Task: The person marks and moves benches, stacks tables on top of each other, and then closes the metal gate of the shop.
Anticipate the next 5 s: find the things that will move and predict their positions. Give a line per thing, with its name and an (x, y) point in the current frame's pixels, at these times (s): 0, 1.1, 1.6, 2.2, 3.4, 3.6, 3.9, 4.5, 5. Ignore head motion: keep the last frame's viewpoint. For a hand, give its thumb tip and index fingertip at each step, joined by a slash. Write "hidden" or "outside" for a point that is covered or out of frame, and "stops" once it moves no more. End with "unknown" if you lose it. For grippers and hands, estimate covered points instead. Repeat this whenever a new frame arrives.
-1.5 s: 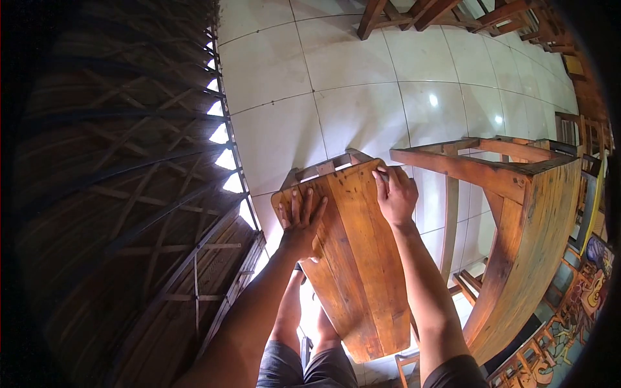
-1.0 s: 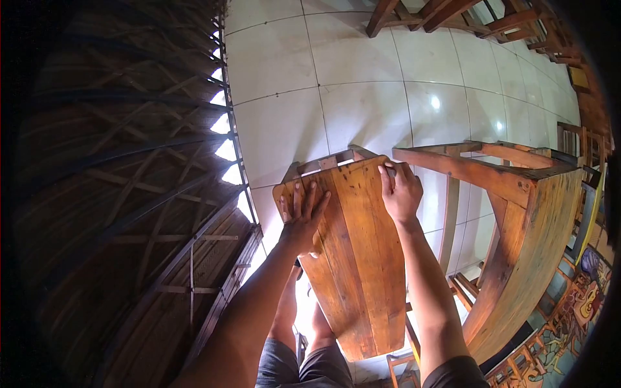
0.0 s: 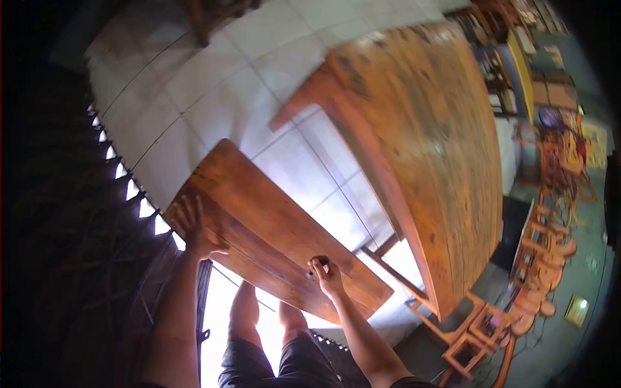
long wooden bench: (272, 238) (298, 259) (300, 268) (344, 315) (453, 263) (468, 252) (479, 225) (493, 207) (481, 242)
left hand: (226, 250)/(194, 197) (228, 256)/(234, 243) (275, 246)/(273, 239) (340, 333)/(334, 317) (556, 227)/(526, 210) (567, 213)/(538, 190) (554, 257)/(547, 231) (531, 242)/(543, 237) (531, 244)/(538, 237)
right hand: (313, 260)/(313, 262) (328, 313)/(322, 311) (354, 330)/(341, 324) (395, 370)/(387, 361) (490, 327)/(480, 325) (507, 315)/(498, 312) (519, 284)/(509, 285) (525, 303)/(530, 286) (505, 298)/(516, 288)

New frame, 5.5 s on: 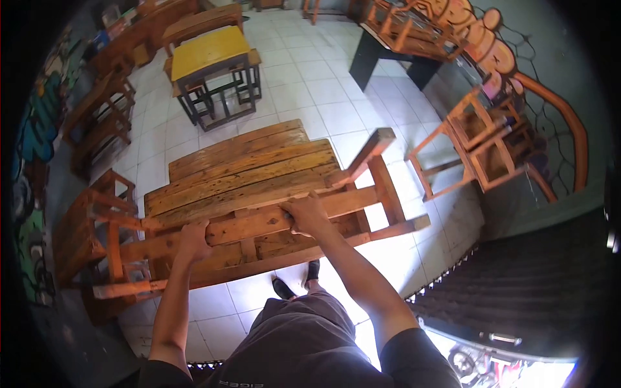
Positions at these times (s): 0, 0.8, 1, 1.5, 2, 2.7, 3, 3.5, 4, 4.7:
long wooden bench: (252, 233) (235, 221) stops
small black marker: hidden (468, 336) hidden hidden hidden hidden hidden hidden hidden (378, 346)
dark folding metal gate panel: (509, 286) (509, 286) (509, 286) (559, 345) (558, 324) (569, 286) (573, 270) (578, 243) hidden hidden
left hand: (208, 244)/(208, 227) (358, 304)/(354, 280) (435, 341)/(441, 321) (504, 358)/(525, 331) (521, 339)/(533, 308) (526, 288)/(533, 271) (525, 270)/(525, 257) (516, 250)/(513, 237) unknown
right hand: (295, 230)/(283, 204) (466, 328)/(472, 325) (506, 356)/(513, 349) (521, 343)/(522, 344) (533, 321)/(535, 323) (552, 282)/(551, 285) (556, 267)/(555, 271) (562, 250)/(561, 254) unknown

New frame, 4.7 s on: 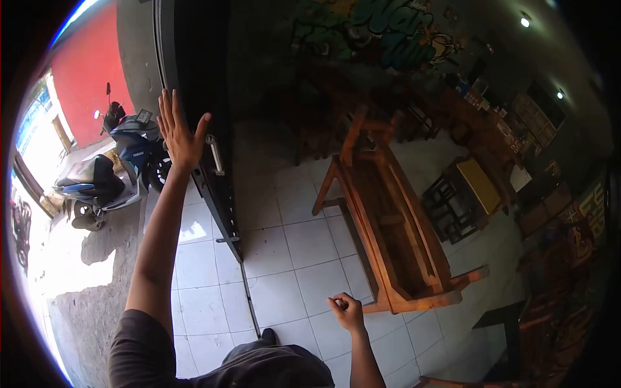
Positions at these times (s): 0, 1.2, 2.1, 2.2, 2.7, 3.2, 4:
small black marker: (341, 304) hidden (276, 101) (279, 99) (313, 106) (368, 109) (409, 134)
dark folding metal gate panel: (202, 121) (201, 99) (217, 61) (218, 58) (242, 47) (242, 47) hidden
left hand: (207, 114)/(178, 91) (202, 66)/(192, 55) (215, 39)/(209, 31) (216, 38)/(210, 30) (274, 78)/(272, 80) (335, 98)/(333, 95) (402, 105)/(403, 103)
right hand: (328, 299)/(334, 301) (207, 114)/(210, 93) (268, 100)/(268, 100) (271, 98)/(272, 99) (308, 102)/(308, 105) (365, 104)/(361, 108) (408, 130)/(404, 133)

